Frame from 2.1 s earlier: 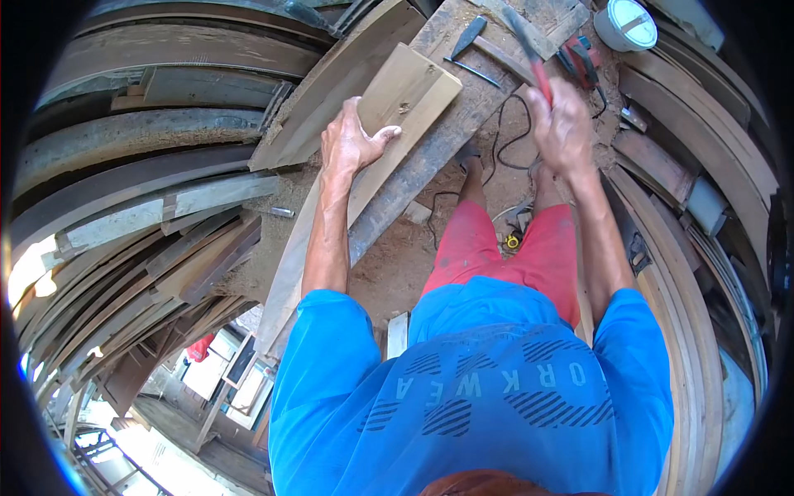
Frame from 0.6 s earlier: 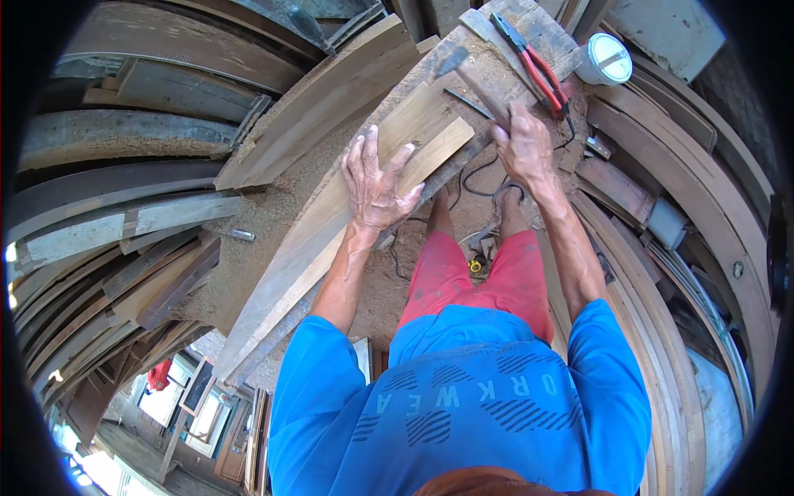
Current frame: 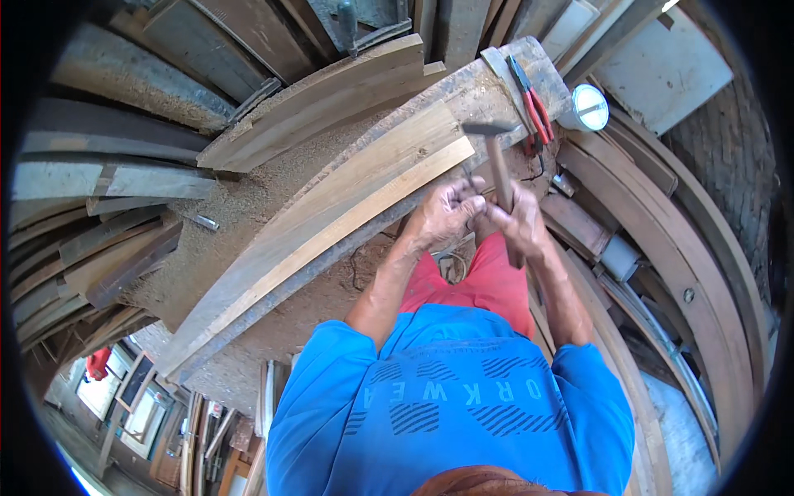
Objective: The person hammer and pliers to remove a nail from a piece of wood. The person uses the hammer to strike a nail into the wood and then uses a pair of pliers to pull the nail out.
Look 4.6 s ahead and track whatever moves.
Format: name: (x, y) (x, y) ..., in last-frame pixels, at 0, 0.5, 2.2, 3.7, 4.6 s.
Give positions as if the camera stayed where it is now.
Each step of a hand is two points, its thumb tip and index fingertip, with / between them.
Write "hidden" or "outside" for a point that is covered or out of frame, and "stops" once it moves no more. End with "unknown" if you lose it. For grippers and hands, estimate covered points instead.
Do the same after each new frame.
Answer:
wooden-handled hammer: (500, 174) (536, 92) (450, 84) (459, 114) (473, 88)
thin metal punch: (469, 184) (413, 131) (434, 136) (441, 122) (440, 122)
left hand: (481, 199)/(477, 188) (428, 124)/(427, 124) (449, 129)/(445, 130) (448, 121)/(444, 121) (448, 120)/(445, 122)
right hand: (484, 206)/(492, 201) (544, 135)/(538, 101) (495, 113)/(459, 68) (495, 129)/(459, 92) (514, 120)/(492, 84)

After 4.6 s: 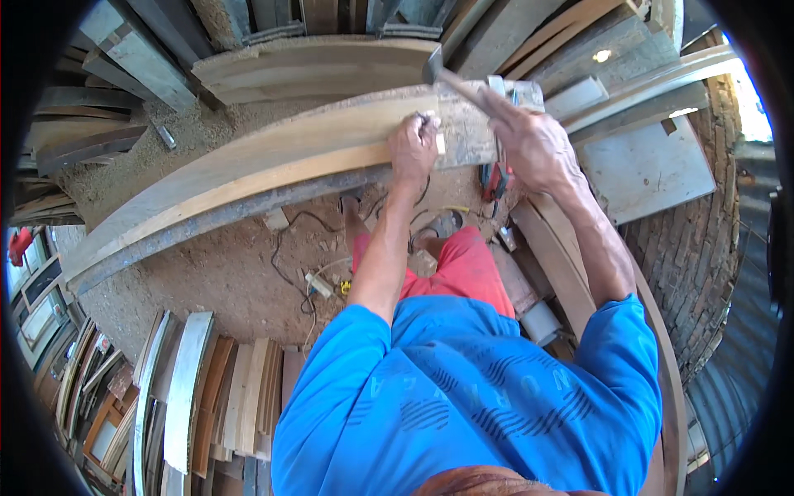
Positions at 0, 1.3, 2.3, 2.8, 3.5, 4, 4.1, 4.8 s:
wooden-handled hammer: (469, 92) (460, 123) (467, 157) (467, 157) (466, 150) (512, 156) (503, 140) (513, 165)
thin metal punch: (422, 123) (418, 122) (411, 129) (408, 133) (370, 152) (379, 104) (375, 105) (405, 108)
left hand: (432, 119)/(429, 120) (433, 117)/(426, 113) (403, 127)/(391, 96) (407, 142)/(430, 136) (374, 158)/(389, 144) (388, 108)/(398, 97) (388, 109)/(396, 101) (412, 118)/(409, 118)
right hand: (494, 126)/(488, 92) (488, 149)/(479, 111) (503, 152)/(516, 140) (502, 163)/(514, 146) (467, 174)/(481, 155) (484, 164)/(505, 146) (489, 162)/(507, 141) (499, 172)/(524, 150)

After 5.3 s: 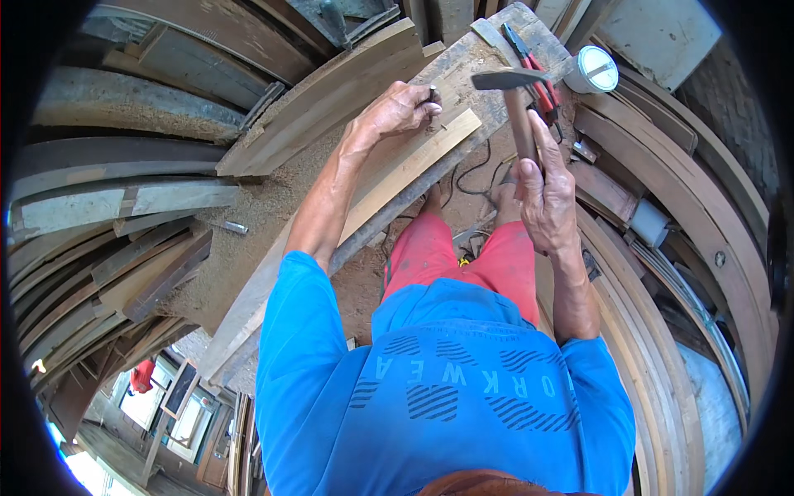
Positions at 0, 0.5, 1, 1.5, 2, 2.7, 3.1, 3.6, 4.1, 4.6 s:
wooden-handled hammer: (521, 128) (473, 108) (535, 90) (549, 86) (491, 112) (541, 90) (493, 116) (506, 119) (444, 74) (448, 75)
right hand: (522, 158)/(534, 118) (496, 139)/(493, 96) (519, 127)/(530, 81) (542, 114)/(553, 69) (510, 125)/(512, 91) (525, 116)/(526, 83) (508, 120)/(506, 90) (503, 133)/(502, 108) (438, 96)/(455, 90) (446, 95)/(455, 92)

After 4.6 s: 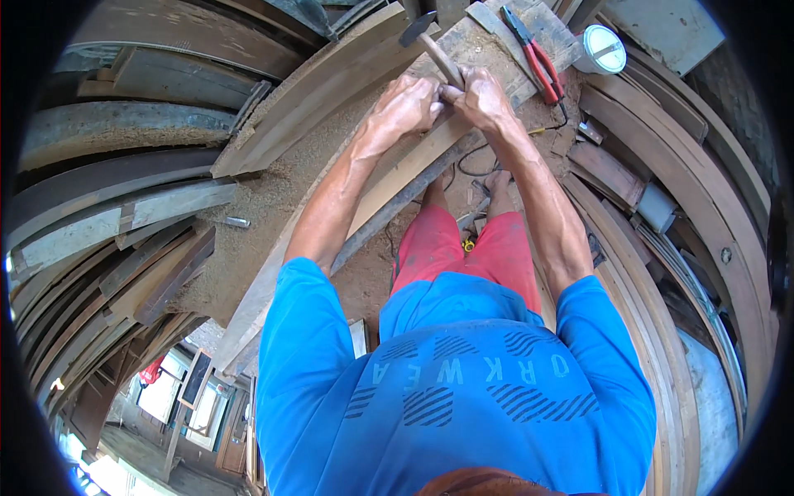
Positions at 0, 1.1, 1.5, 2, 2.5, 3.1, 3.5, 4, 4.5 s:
wooden-handled hammer: (445, 66) (504, 107) (521, 104) (507, 121) (519, 99) (467, 107) stops
thin metal punch: (440, 99) (438, 98) (437, 99) (439, 111) (429, 124) (433, 146) (438, 138) (449, 138) (434, 138)
left hand: (439, 106)/(431, 101) (438, 108)/(439, 103) (438, 108)/(439, 104) (438, 118)/(443, 114) (438, 129)/(438, 123) (438, 149)/(440, 140) (412, 141)/(398, 113) (411, 161)/(417, 148) (414, 160)/(413, 140)
right hand: (444, 88)/(454, 84) (516, 129)/(514, 79) (524, 133)/(525, 85) (513, 140)/(514, 100) (516, 121)/(517, 85) (440, 151)/(451, 140) (447, 143)/(454, 146) (462, 143)/(466, 153) (440, 143)/(443, 146)

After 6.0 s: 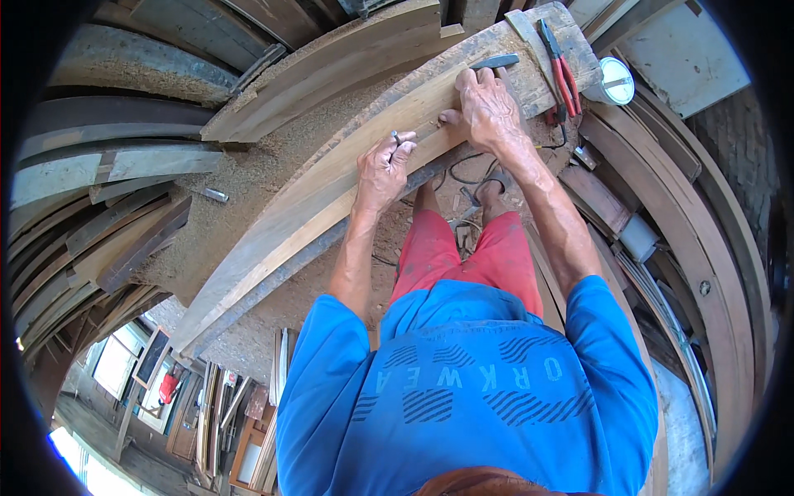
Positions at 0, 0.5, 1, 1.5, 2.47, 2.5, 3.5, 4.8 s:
wooden-handled hammer: (504, 71) (504, 71) (547, 110) (564, 70) (547, 97) (543, 98) (549, 109) (578, 165)
thin metal punch: (396, 143) (403, 141) (441, 88) (444, 88) (442, 87) (442, 87) (435, 104) (449, 116)
left hand: (410, 144)/(411, 136) (416, 134)/(418, 122) (447, 99)/(447, 96) (446, 101)/(447, 97) (456, 91)/(452, 90) (456, 90)/(453, 89) (431, 82)/(431, 86) (449, 120)/(453, 115)
right hand: (446, 112)/(465, 84) (523, 116)/(535, 106) (535, 133)/(543, 100) (551, 99)/(546, 54) (534, 122)/(535, 87) (531, 123)/(530, 91) (542, 135)/(543, 97) (541, 182)/(557, 143)

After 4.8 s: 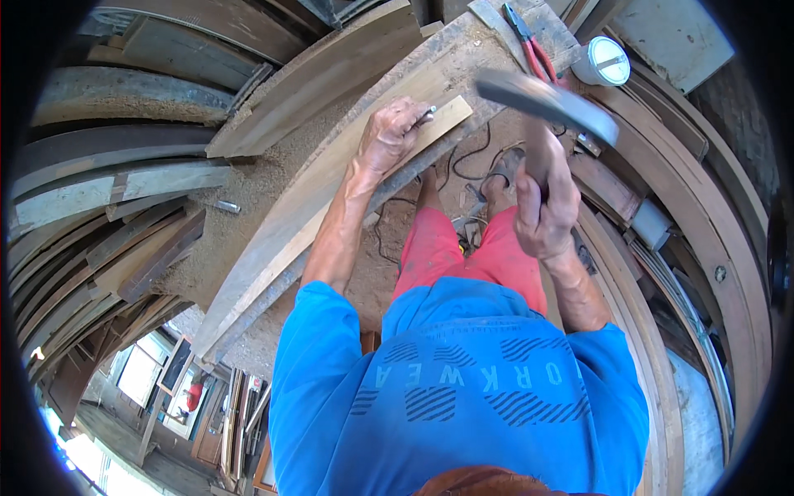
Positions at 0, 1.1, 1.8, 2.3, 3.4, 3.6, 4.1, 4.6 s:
wooden-handled hammer: (541, 146) (475, 96) stops
red-handled pliers: (531, 50) (531, 50) (531, 50) (531, 50) (534, 49) (530, 48) (499, 108) (463, 141)
thin metal punch: (426, 115) hidden (428, 129) (423, 125) (484, 59) stops
long light wooden plank: (318, 201) (318, 201) (318, 201) (318, 201) (318, 201) (318, 201) (299, 181) (327, 179)
left hand: (424, 119)/(426, 113) (421, 159)/(417, 129) (423, 163)/(418, 133) (425, 158)/(411, 127) (423, 160)/(422, 121) (417, 161)/(409, 112) (398, 148)/(369, 71) (396, 135)/(359, 95)
right hand: (509, 170)/(519, 127) (430, 102)/(436, 87) (440, 136)/(448, 144) (434, 131)/(441, 142) (538, 78)/(550, 62) (541, 82)/(546, 70) (505, 165)/(499, 156) (482, 190)/(477, 180)

